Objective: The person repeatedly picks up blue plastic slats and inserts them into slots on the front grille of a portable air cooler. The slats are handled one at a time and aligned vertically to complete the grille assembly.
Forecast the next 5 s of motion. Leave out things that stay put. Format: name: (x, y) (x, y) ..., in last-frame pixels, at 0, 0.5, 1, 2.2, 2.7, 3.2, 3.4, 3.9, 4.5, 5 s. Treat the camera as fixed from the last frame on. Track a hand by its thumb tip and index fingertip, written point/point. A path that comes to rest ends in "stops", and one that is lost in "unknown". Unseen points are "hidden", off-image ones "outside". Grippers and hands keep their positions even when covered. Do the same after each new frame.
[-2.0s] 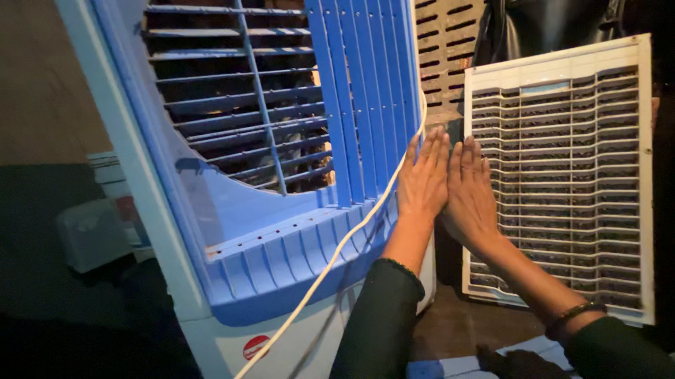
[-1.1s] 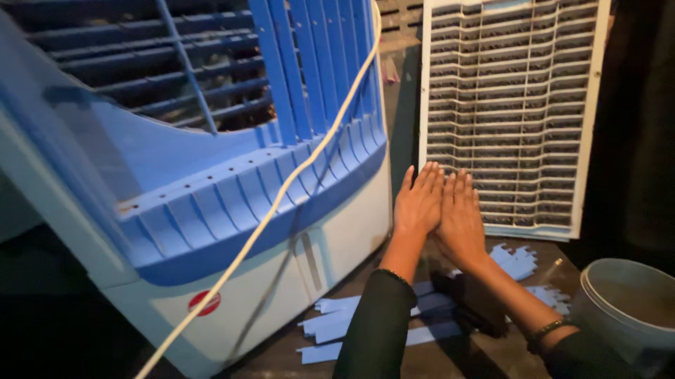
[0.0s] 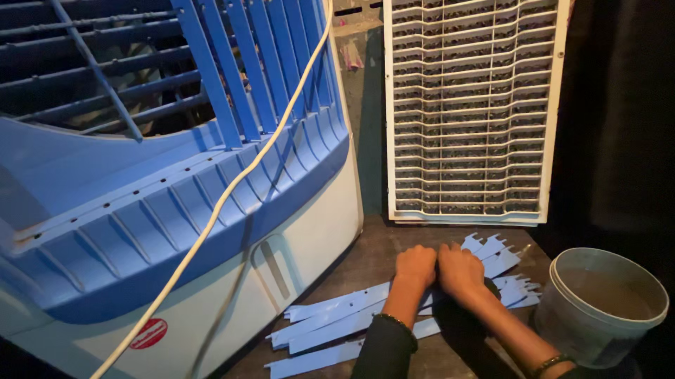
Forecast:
blue plastic slat: (392, 297) (378, 289) (401, 262) (388, 222) (381, 205) (379, 169) (367, 158) (308, 98) (226, 72) outside
left hand: (428, 268)/(429, 264) (429, 253)/(427, 252) (431, 234)/(428, 231) (432, 214)/(430, 209) (409, 197)/(401, 161) (384, 170)/(371, 128) (393, 148)/(368, 120) (341, 89)/(315, 82) (263, 38)/(202, 4) outside
right hand: (446, 265)/(447, 256) (442, 252)/(440, 247) (441, 232)/(435, 221) (442, 217)/(432, 197) (413, 165)/(442, 135) (377, 134)/(386, 114) (367, 116)/(375, 81) (286, 54)/(301, 11) (197, 2)/outside outside

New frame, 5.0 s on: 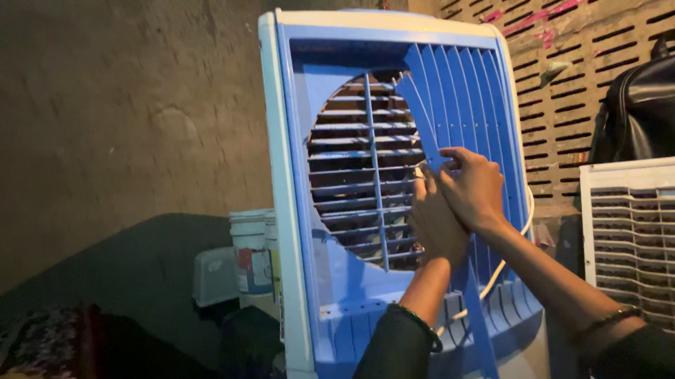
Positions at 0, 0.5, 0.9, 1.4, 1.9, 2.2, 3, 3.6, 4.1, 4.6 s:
blue plastic slat: (454, 219) (420, 183) (417, 181) (412, 182) (412, 182) (411, 176) (410, 164) (413, 160) (414, 166) (416, 166)
left hand: (469, 199)/(432, 171) (427, 149)/(411, 139) (427, 151)/(412, 139) (429, 150)/(411, 136) (427, 144)/(409, 134) (426, 148)/(407, 136) (415, 126)/(401, 120) (418, 125)/(402, 118) (423, 182)/(401, 158) (425, 225)/(410, 193)
right hand: (434, 167)/(443, 150) (418, 132)/(417, 125) (417, 131)/(419, 122) (414, 133)/(415, 122) (412, 131)/(414, 121) (416, 136)/(416, 128) (413, 217)/(412, 199) (402, 282)/(400, 283) (406, 275)/(424, 290) (411, 280)/(416, 280)

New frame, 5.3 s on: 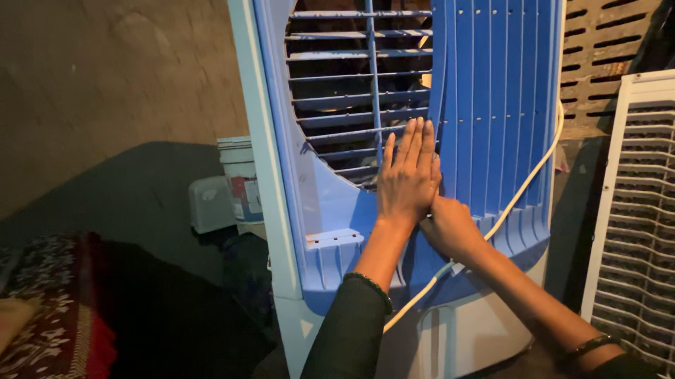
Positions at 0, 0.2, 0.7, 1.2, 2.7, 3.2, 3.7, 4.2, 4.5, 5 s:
left hand: (435, 159)/(426, 122) (435, 160)/(425, 124) (436, 167)/(425, 128) (432, 166)/(423, 128) (404, 147)/(403, 119) (425, 122)/(416, 128) (416, 128)/(418, 133) (418, 126)/(414, 131) (445, 105)/(415, 143) (444, 103)/(416, 131)
right hand: (424, 218)/(426, 212) (418, 217)/(418, 204) (420, 215)/(419, 211) (422, 220)/(423, 211) (427, 139)/(432, 131) (430, 133)/(442, 121) (431, 138)/(444, 124) (428, 136)/(441, 123) (442, 133)/(441, 125) (445, 132)/(446, 129)

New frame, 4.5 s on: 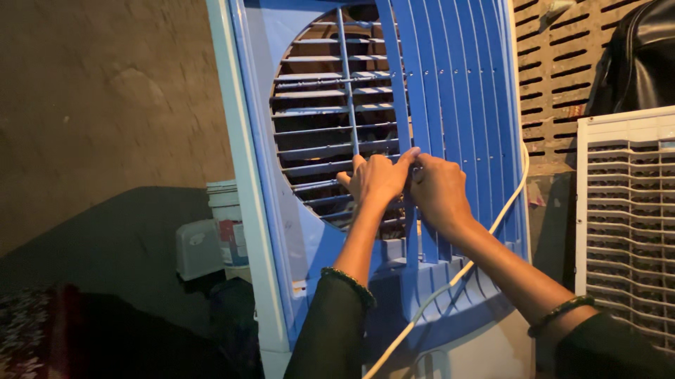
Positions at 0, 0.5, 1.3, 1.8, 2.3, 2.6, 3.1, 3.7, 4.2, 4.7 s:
blue plastic slat: (402, 119) (402, 117) (409, 117) (406, 107) (408, 105) (411, 103) (411, 115) stops
left hand: (416, 149)/(393, 183) (415, 147)/(393, 172) (395, 60)/(385, 81) (412, 36)/(381, 62) (412, 30)/(394, 54) (402, 38)/(390, 64) (425, 94)/(404, 72) (475, 170)/(462, 137) (529, 234)/(524, 201) (561, 325)/(558, 290)
right hand: (415, 173)/(414, 166) (418, 172)/(419, 170) (404, 87)/(414, 66) (407, 66)/(409, 50) (407, 64)/(410, 53) (406, 73)/(415, 61) (429, 142)/(432, 112) (477, 195)/(489, 149) (534, 261)/(540, 214) (565, 357)/(572, 305)

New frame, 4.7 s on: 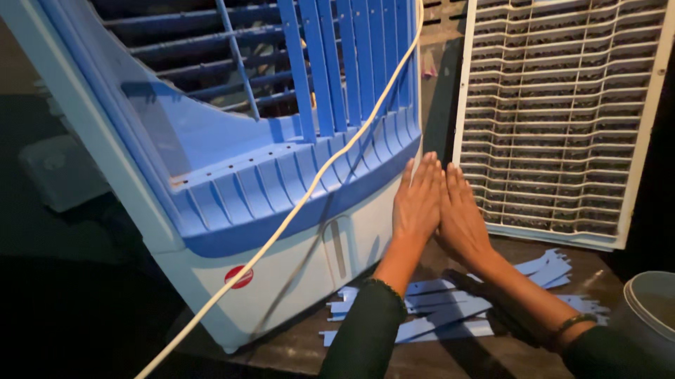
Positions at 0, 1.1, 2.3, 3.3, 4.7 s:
blue plastic slat: (464, 307) (464, 307) (463, 314) (466, 293) (480, 159)
dark cloth rag: (508, 307) (500, 306) (461, 260) stops
left hand: (436, 191)/(437, 161) (483, 298)/(484, 277) (462, 300)/(463, 280) (469, 297)/(464, 286) (489, 195)/(479, 166)
right hand: (437, 216)/(446, 172) (496, 304)/(492, 273) (479, 298)/(476, 282) (484, 291)/(473, 275) (462, 161)/(473, 143)

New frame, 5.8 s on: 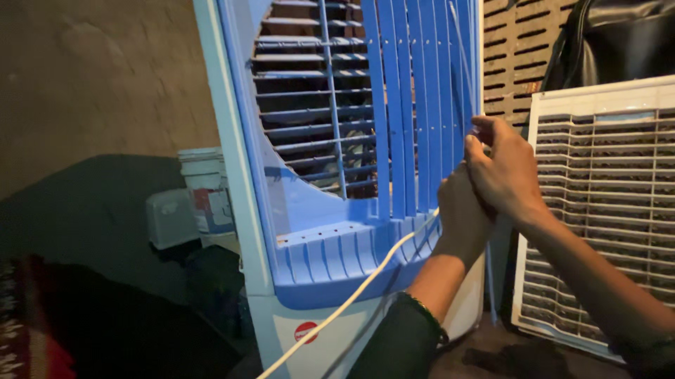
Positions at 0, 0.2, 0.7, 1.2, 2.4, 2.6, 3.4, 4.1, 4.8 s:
blue plastic slat: (477, 163) (453, 152) (405, 121) (363, 88) (366, 81) (361, 83) (377, 85) stops
left hand: (496, 177)/(488, 172) (466, 151)/(452, 123) (398, 105)/(389, 76) (359, 74)/(345, 31) (367, 90)/(359, 44) (365, 99)/(354, 53) (384, 90)/(384, 91) (387, 86)/(383, 74) (383, 87)/(381, 83)
right hand: (468, 135)/(477, 118) (455, 116)/(455, 113) (413, 109)/(406, 103) (374, 123)/(369, 92) (367, 187)/(370, 173) (360, 181)/(362, 159) (371, 22)/outside (379, 24)/outside (372, 28)/outside

